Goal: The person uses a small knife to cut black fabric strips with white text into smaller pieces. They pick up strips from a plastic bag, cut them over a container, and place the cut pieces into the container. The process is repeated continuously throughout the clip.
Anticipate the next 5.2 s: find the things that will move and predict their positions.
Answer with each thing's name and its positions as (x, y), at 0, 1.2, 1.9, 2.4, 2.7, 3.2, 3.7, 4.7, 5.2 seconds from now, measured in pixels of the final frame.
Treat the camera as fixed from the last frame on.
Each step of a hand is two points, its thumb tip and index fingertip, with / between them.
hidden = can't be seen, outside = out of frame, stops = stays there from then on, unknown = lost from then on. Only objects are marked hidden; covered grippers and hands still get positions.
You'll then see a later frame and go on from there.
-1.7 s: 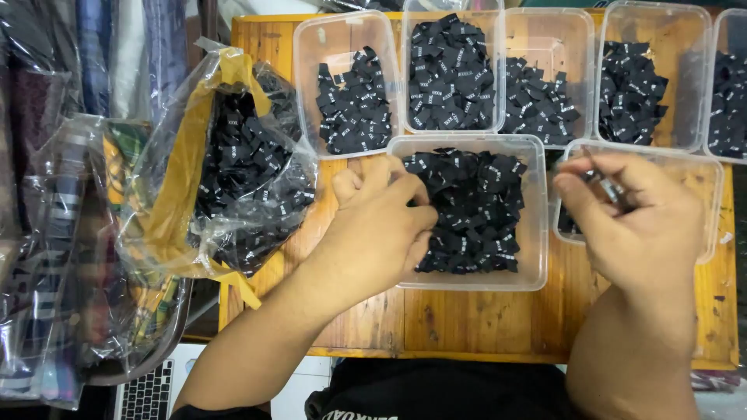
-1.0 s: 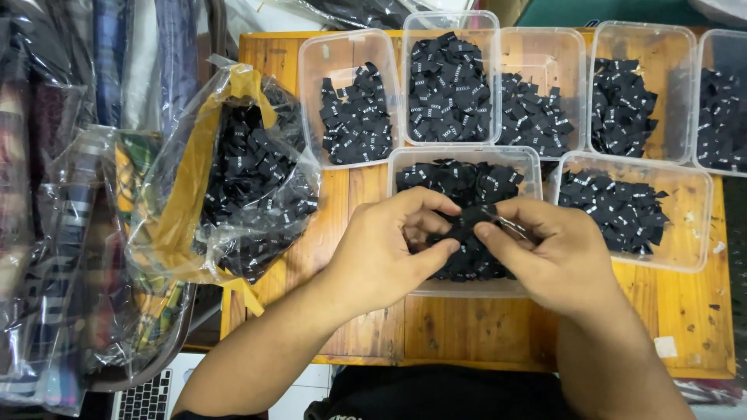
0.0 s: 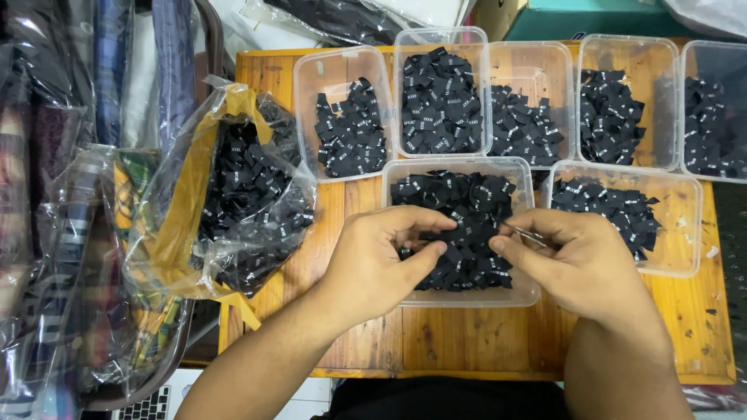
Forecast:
black metal thread snips: (531, 238) (515, 257) (549, 237) (630, 196) (543, 241) (514, 254) (506, 259) (523, 237) (514, 243)
small black fabric label: (483, 236) (471, 256) (500, 237) hidden hidden hidden hidden hidden hidden
left hand: (443, 245)/(454, 225) (458, 257)/(468, 247) (436, 253)/(465, 227) (447, 255)/(461, 219) (449, 244)/(458, 215) (450, 254)/(461, 217) (435, 243)/(460, 216) (430, 235)/(456, 219) (432, 247)/(460, 217)
right hand: (498, 242)/(499, 240) (483, 267)/(482, 266) (512, 244)/(512, 240) (602, 189)/(610, 181) (508, 244)/(500, 228) (489, 258)/(473, 240) (486, 260)/(469, 249) (498, 241)/(488, 225) (479, 246)/(478, 240)

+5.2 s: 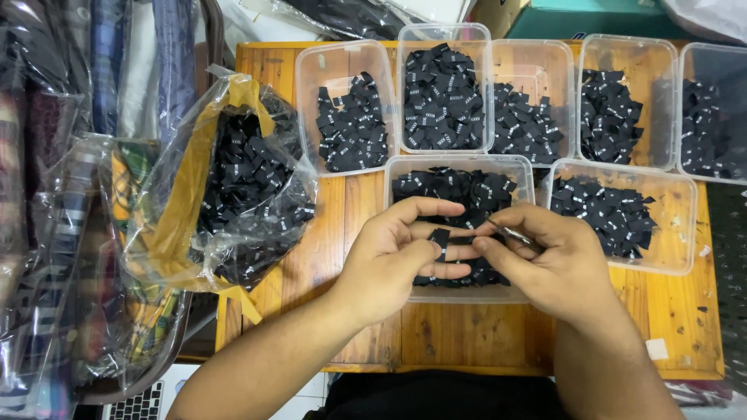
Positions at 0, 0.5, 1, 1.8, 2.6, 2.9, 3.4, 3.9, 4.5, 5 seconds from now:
black metal thread snips: (516, 239) (503, 221) (500, 220) (509, 224) (496, 238) (514, 238) (558, 224) (574, 194) (551, 203) (548, 216)
small black label with white text: (463, 239) (456, 231) (455, 229) (475, 237) (448, 239) hidden hidden hidden hidden hidden
narrow black label with white text: (439, 239) (419, 239) (413, 243) (424, 237) (427, 233) (419, 225) hidden hidden hidden hidden
left hand: (436, 242)/(463, 212) (460, 243)/(462, 232) (460, 245)/(461, 228) (419, 238)/(447, 194) (445, 252)/(443, 193) (430, 223)/(439, 184) (349, 145)/(356, 89) (420, 246)/(452, 229) (400, 257)/(416, 266) (445, 236)/(463, 219)
right hand: (482, 242)/(480, 235) (472, 238)/(508, 268) (468, 235)/(506, 273) (488, 238)/(488, 235) (461, 248)/(466, 249) (476, 238)/(487, 234) (524, 221)/(532, 222) (548, 190)/(529, 193) (524, 198)/(513, 196) (514, 217)/(508, 209)

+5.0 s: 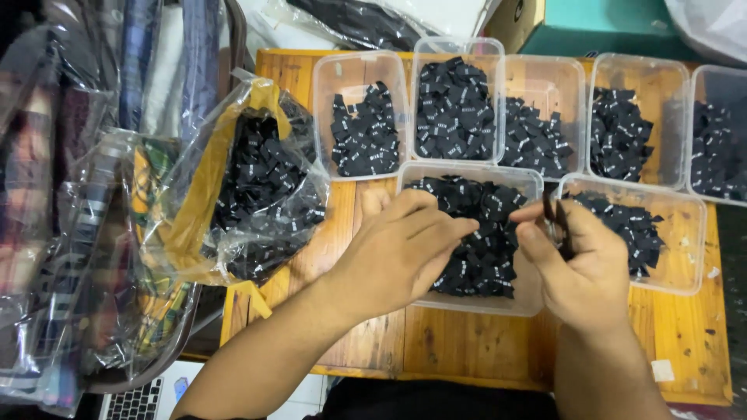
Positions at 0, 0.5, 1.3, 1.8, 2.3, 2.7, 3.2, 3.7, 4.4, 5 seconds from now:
black metal thread snips: (557, 228) (530, 240) (536, 240) (531, 248) (519, 251) (485, 241) (492, 259) stops
small black fabric label: hidden hidden (456, 269) (474, 250) (475, 243) (461, 233) (461, 245) (465, 251) stops
left hand: (454, 241)/(472, 226) (454, 246)/(471, 242) (454, 268)/(454, 271) (467, 266)/(472, 238) (464, 244)/(471, 238) (458, 238)/(459, 235) (454, 249)/(459, 251) (463, 256)/(461, 259) stops
right hand: (522, 227)/(517, 218) (498, 245)/(494, 232) (505, 241)/(500, 230) (496, 251)/(494, 246) (496, 250)/(487, 239) (495, 257)/(482, 257) (493, 269)/(482, 266) (492, 274)/(484, 277) (498, 274)/(486, 279) (504, 268)/(491, 274)

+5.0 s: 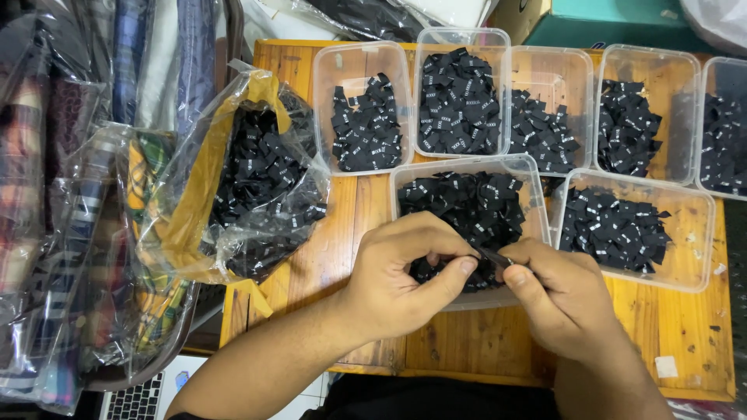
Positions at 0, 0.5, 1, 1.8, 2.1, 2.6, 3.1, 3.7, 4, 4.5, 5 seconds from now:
black metal thread snips: (501, 261) (519, 242) (532, 234) (542, 232) (547, 231) (541, 230) (544, 235) (516, 266) (521, 261) (515, 270) (514, 265)
small black fabric label: (479, 253) (464, 243) (477, 249) hidden hidden hidden hidden hidden hidden hidden hidden
small black fabric label: hidden hidden hidden hidden hidden hidden (462, 258) (475, 280) (478, 260) (473, 265) (475, 249)
left hand: (471, 260)/(474, 260) (456, 241)/(461, 240) (451, 247)/(481, 236) (385, 157)/(371, 116) (429, 204)/(432, 220) (436, 278)/(419, 268) (460, 263)/(449, 261) (470, 282)/(470, 274) (473, 266)/(468, 228) (470, 263)/(460, 229) (472, 263)/(471, 243)
right hand: (512, 268)/(497, 274) (532, 255)/(507, 265) (547, 244)/(510, 249) (556, 248)/(519, 250) (563, 246)/(524, 245) (556, 247)/(518, 246) (559, 248)/(520, 247) (482, 277)/(487, 277) (490, 267)/(490, 267) (484, 278)/(489, 285) (485, 270)/(486, 279)

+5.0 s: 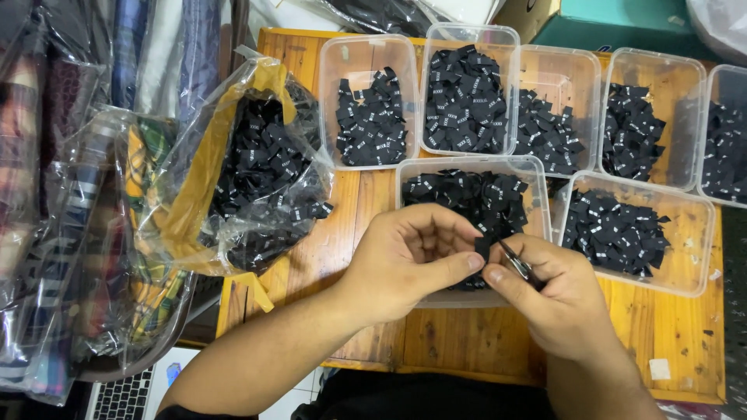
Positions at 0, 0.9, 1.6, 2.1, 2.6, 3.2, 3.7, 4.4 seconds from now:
black metal thread snips: (519, 265) (504, 242) (494, 261) (492, 262) (491, 263) (491, 264) (493, 265) (519, 237)
small black fabric label: (482, 247) (474, 233) (472, 251) (474, 252) (475, 253) (475, 253) (475, 254) (475, 237)
left hand: (479, 261)/(479, 241) (466, 236)/(469, 226) (469, 253)/(472, 254) (473, 255)/(471, 255) (472, 256)/(470, 257) (474, 260)/(471, 257) (472, 260)/(471, 260) (466, 249)/(476, 231)
right hand: (490, 269)/(490, 277) (516, 256)/(490, 262) (494, 275)/(483, 261) (496, 278)/(481, 262) (496, 278)/(481, 267) (495, 279)/(482, 270) (493, 280)/(481, 274) (528, 255)/(510, 261)

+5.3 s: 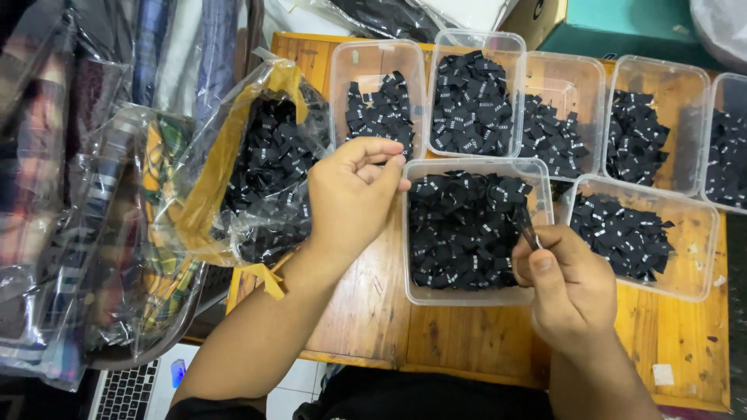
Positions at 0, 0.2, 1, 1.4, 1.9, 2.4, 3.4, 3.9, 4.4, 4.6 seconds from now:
black metal thread snips: (528, 230) (529, 230) (529, 223) (535, 213) (533, 222) (522, 238) (532, 254) (507, 240) (497, 255) (492, 258)
large clear plastic tub of black labels: (479, 231) (479, 231) (479, 231) (475, 235) (491, 222) stops
small black fabric label: hidden hidden hidden hidden hidden (471, 227) (485, 249) (480, 235) (476, 239) (472, 240)
left hand: (399, 159)/(401, 151) (398, 158)/(404, 145) (443, 215)/(466, 202) (437, 276)/(440, 265) (454, 235)/(467, 235) (467, 237)/(471, 223) (477, 260)/(493, 218) (474, 243)/(478, 238) (471, 243)/(471, 243) (469, 242)/(469, 248)
right hand: (539, 255)/(518, 257) (543, 255)/(519, 257) (532, 238)/(520, 224) (537, 225)/(527, 207) (536, 234)/(523, 215) (517, 243)/(514, 221) (496, 257)/(498, 257) (515, 255)/(489, 244) (494, 266)/(488, 263) (491, 270)/(482, 264)

